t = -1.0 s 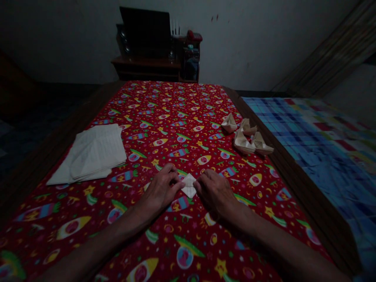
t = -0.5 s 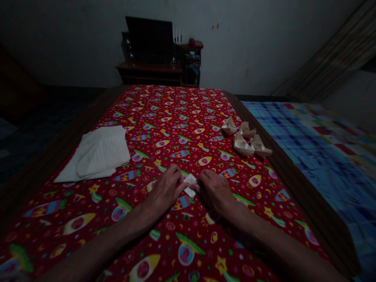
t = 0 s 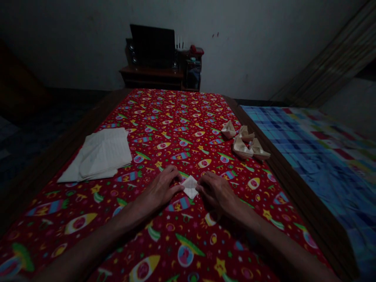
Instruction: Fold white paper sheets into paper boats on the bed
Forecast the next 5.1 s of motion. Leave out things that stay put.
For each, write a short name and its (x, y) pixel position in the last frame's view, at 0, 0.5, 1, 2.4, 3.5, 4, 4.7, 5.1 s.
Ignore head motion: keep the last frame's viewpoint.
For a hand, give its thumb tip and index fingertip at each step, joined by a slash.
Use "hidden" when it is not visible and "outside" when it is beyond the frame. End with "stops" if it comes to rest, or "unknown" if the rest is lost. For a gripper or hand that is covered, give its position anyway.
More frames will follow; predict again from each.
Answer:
white folded paper boat: (190, 186) (188, 176) (191, 177) (187, 176) (185, 180) stops
left hand: (183, 186)/(182, 183) (180, 178)/(182, 180) (188, 184)/(189, 184) (185, 181)/(183, 182) (179, 180)/(177, 184) (182, 178)/(175, 182) (181, 178)/(178, 176) (183, 174)/(181, 181)
right hand: (199, 187)/(202, 190) (197, 187)/(196, 183) (196, 182)/(193, 181) (193, 182)/(194, 185) (192, 177)/(197, 181) (192, 178)/(197, 181) (194, 179)/(197, 181) (195, 182)/(194, 183)

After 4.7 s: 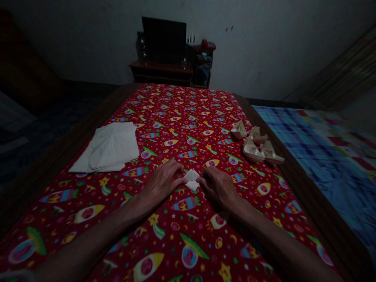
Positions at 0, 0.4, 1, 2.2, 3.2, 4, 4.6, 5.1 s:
white folded paper boat: (192, 179) (193, 180) (195, 186) (194, 190) (191, 186) (195, 181) (194, 179) (193, 178)
left hand: (187, 177)/(184, 175) (190, 174)/(186, 180) (196, 177)/(196, 178) (189, 181)/(190, 186) (175, 178)/(174, 183) (185, 188)/(192, 178) (186, 180)/(186, 181) (186, 182)/(186, 184)
right hand: (200, 179)/(203, 181) (201, 182)/(200, 183) (202, 176)/(201, 178) (204, 180)/(202, 183) (212, 191)/(209, 175) (208, 190)/(201, 186) (205, 185)/(204, 186) (205, 185)/(203, 186)

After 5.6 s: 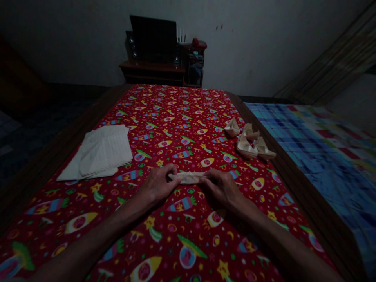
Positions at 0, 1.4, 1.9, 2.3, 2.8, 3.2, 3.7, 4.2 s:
left hand: (178, 178)/(175, 178) (176, 188)/(184, 177) (178, 173)/(178, 159) (179, 177)/(183, 167) (182, 181)/(183, 181) (183, 183)/(186, 181) (181, 181)/(186, 178) (183, 181)/(188, 181)
right hand: (203, 179)/(203, 182) (204, 176)/(208, 178) (206, 176)/(206, 179) (209, 175)/(207, 175) (208, 174)/(205, 172) (200, 181)/(199, 181) (212, 186)/(208, 184) (213, 188)/(206, 188)

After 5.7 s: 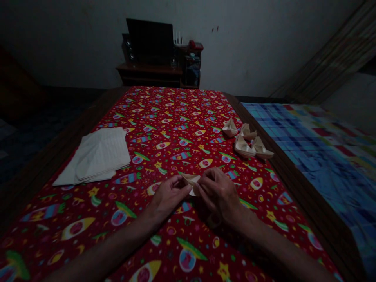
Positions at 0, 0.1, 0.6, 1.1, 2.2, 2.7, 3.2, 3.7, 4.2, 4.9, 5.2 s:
white folded paper boat: (192, 183) (191, 183) (195, 190) (191, 192) (193, 200) (195, 190) (193, 191) (195, 195) (194, 194) (191, 193) (191, 193)
left hand: (196, 186)/(193, 180) (196, 187)/(194, 179) (190, 187)/(193, 175) (186, 185)/(193, 181) unknown
right hand: (200, 184)/(199, 188) (198, 184)/(198, 190) (199, 180)/(196, 179) (196, 185)/(194, 186) (201, 190)/(201, 193) (201, 188)/(205, 192) (202, 187)/(204, 191) (203, 188)/(204, 190) (199, 189)/(202, 190) (198, 194)/(189, 192) (199, 196)/(189, 190)

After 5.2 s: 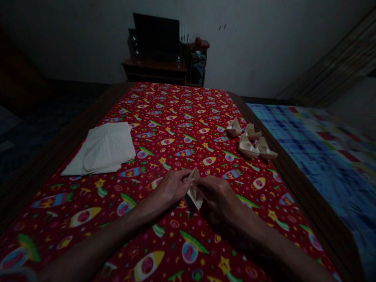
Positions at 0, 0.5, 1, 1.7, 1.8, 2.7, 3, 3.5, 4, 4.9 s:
white folded paper boat: (194, 189) (195, 186) (220, 138) (221, 128) stops
left hand: (191, 180)/(192, 183) (193, 177)/(196, 176) (186, 177)/(193, 169) (186, 179)/(193, 177) stops
right hand: (202, 193)/(193, 186) (201, 189)/(196, 191) (229, 141)/(223, 142) (227, 126)/(226, 131) (227, 126)/(226, 131) (248, 122)/(247, 128) (230, 158)/(226, 164) (224, 154)/(221, 159) (239, 131)/(239, 130) (244, 131)/(244, 134)

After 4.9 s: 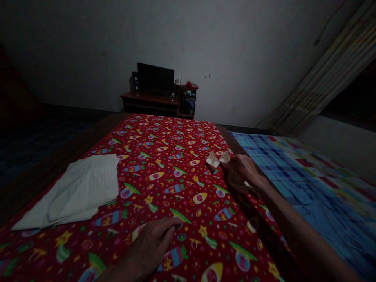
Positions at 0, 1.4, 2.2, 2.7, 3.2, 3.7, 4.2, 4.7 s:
left hand: (173, 227)/(182, 223) (153, 209)/(162, 203) unknown
right hand: (232, 164)/(232, 166) (179, 238)/(183, 243) stops

